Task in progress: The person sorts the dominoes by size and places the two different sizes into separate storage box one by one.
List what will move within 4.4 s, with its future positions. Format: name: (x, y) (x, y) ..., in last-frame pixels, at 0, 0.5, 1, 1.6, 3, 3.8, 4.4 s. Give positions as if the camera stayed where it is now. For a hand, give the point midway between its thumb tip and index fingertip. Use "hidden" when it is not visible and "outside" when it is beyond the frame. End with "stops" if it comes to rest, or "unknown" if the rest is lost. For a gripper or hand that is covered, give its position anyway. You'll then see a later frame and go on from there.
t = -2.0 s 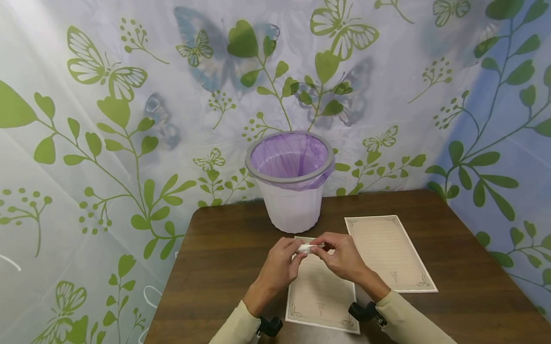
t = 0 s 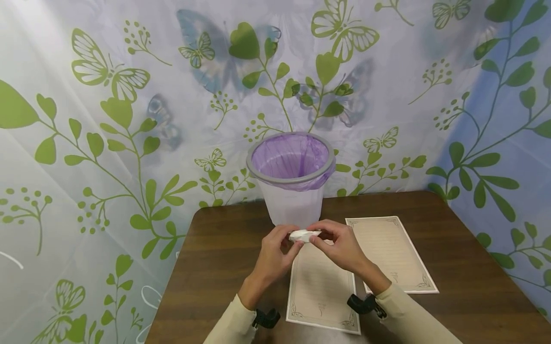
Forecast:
small wad of folded white paper: (303, 235) (304, 230) (304, 217) (305, 193) (289, 157) (288, 163) hidden
left hand: (305, 237) (302, 233) (301, 235) (303, 249) (285, 157) (286, 158) (282, 164)
right hand: (314, 236) (315, 230) (316, 218) (319, 195) (299, 156) (298, 156) (308, 156)

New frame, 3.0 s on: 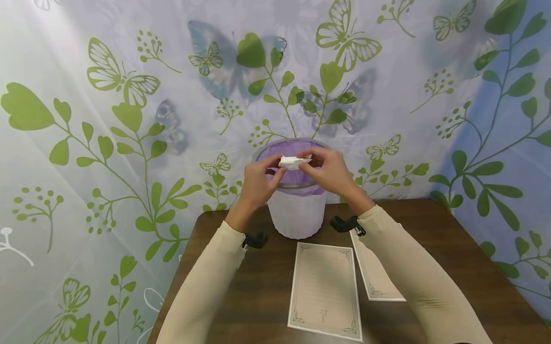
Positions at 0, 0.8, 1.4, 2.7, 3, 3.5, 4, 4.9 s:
left hand: (288, 162) (290, 162) (286, 168) (295, 237) (300, 254) (307, 285) (305, 300) (305, 304)
right hand: (303, 161) (301, 161) (312, 161) (339, 224) (341, 237) (343, 250) (346, 254) (347, 254)

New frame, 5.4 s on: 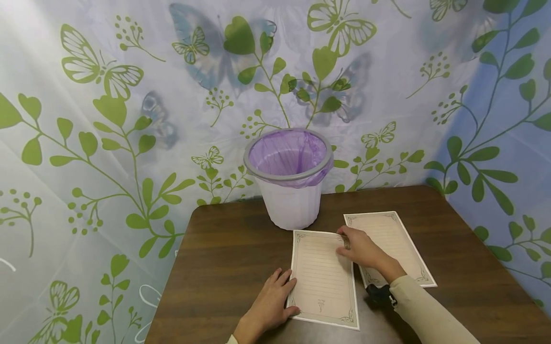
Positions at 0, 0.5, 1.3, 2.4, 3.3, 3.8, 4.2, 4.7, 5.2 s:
beige letter paper with ornate border and white back: (323, 277) (324, 277) (321, 267) (299, 245) (301, 241) (299, 239) (298, 244) (310, 259) (311, 261)
left hand: (302, 297) (302, 297) (291, 276) (289, 247) (298, 245) (296, 244) (289, 244) (291, 248) (291, 248)
right hand: (342, 243) (344, 241) (349, 231) (329, 245) (315, 265) (312, 264) (322, 245) (327, 245) (328, 244)

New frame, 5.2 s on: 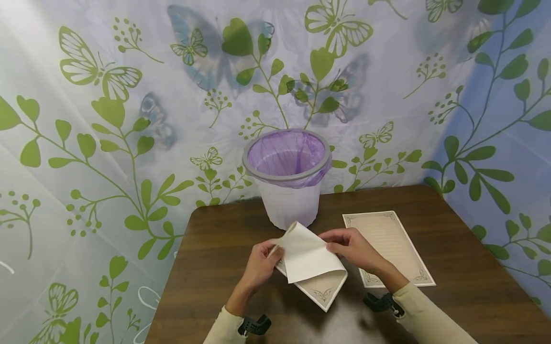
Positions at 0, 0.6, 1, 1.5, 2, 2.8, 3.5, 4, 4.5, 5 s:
beige letter paper with ornate border and white back: (310, 261) (313, 266) (314, 269) (312, 265) (315, 277) (309, 257) (306, 247) (307, 253) (307, 263) (305, 260)
left hand: (290, 248) (290, 248) (299, 261) (298, 260) (305, 272) (301, 256) (297, 247) (297, 248) (301, 251) (299, 252)

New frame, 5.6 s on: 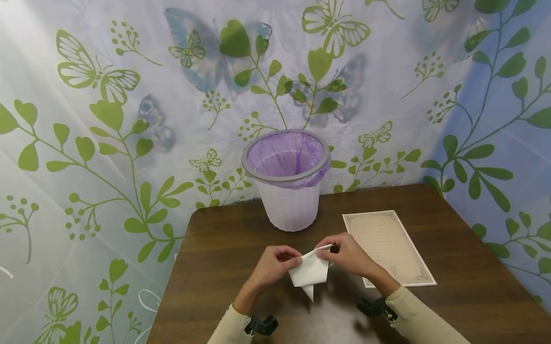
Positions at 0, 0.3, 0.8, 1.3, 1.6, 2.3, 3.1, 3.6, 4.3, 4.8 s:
beige letter paper with ornate border and white back: (310, 269) (308, 270) (306, 253) (308, 256) (307, 254) (308, 257) (310, 256) (308, 258) (312, 261) (310, 252)
left hand: (306, 261) (305, 260) (297, 248) (304, 250) (302, 248) (304, 252) (304, 253) (305, 255) (311, 258) (306, 254)
right hand: (320, 254) (317, 253) (317, 250) (320, 251) (320, 242) (315, 252) stops

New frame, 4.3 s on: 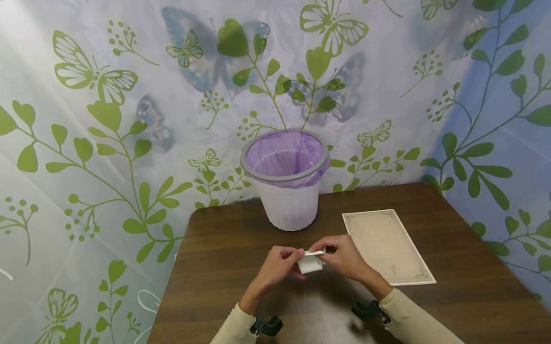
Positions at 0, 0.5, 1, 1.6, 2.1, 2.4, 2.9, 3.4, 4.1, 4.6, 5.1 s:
beige letter paper with ornate border and white back: (311, 261) (309, 252) (309, 252) (309, 247) (308, 247) (307, 248) (304, 254) (304, 254) (308, 252) (309, 252) (311, 248)
right hand: (318, 253) (318, 249) (317, 251) (317, 243) (317, 242) (316, 244) (314, 249) (313, 250) (312, 247) (312, 247) (318, 245)

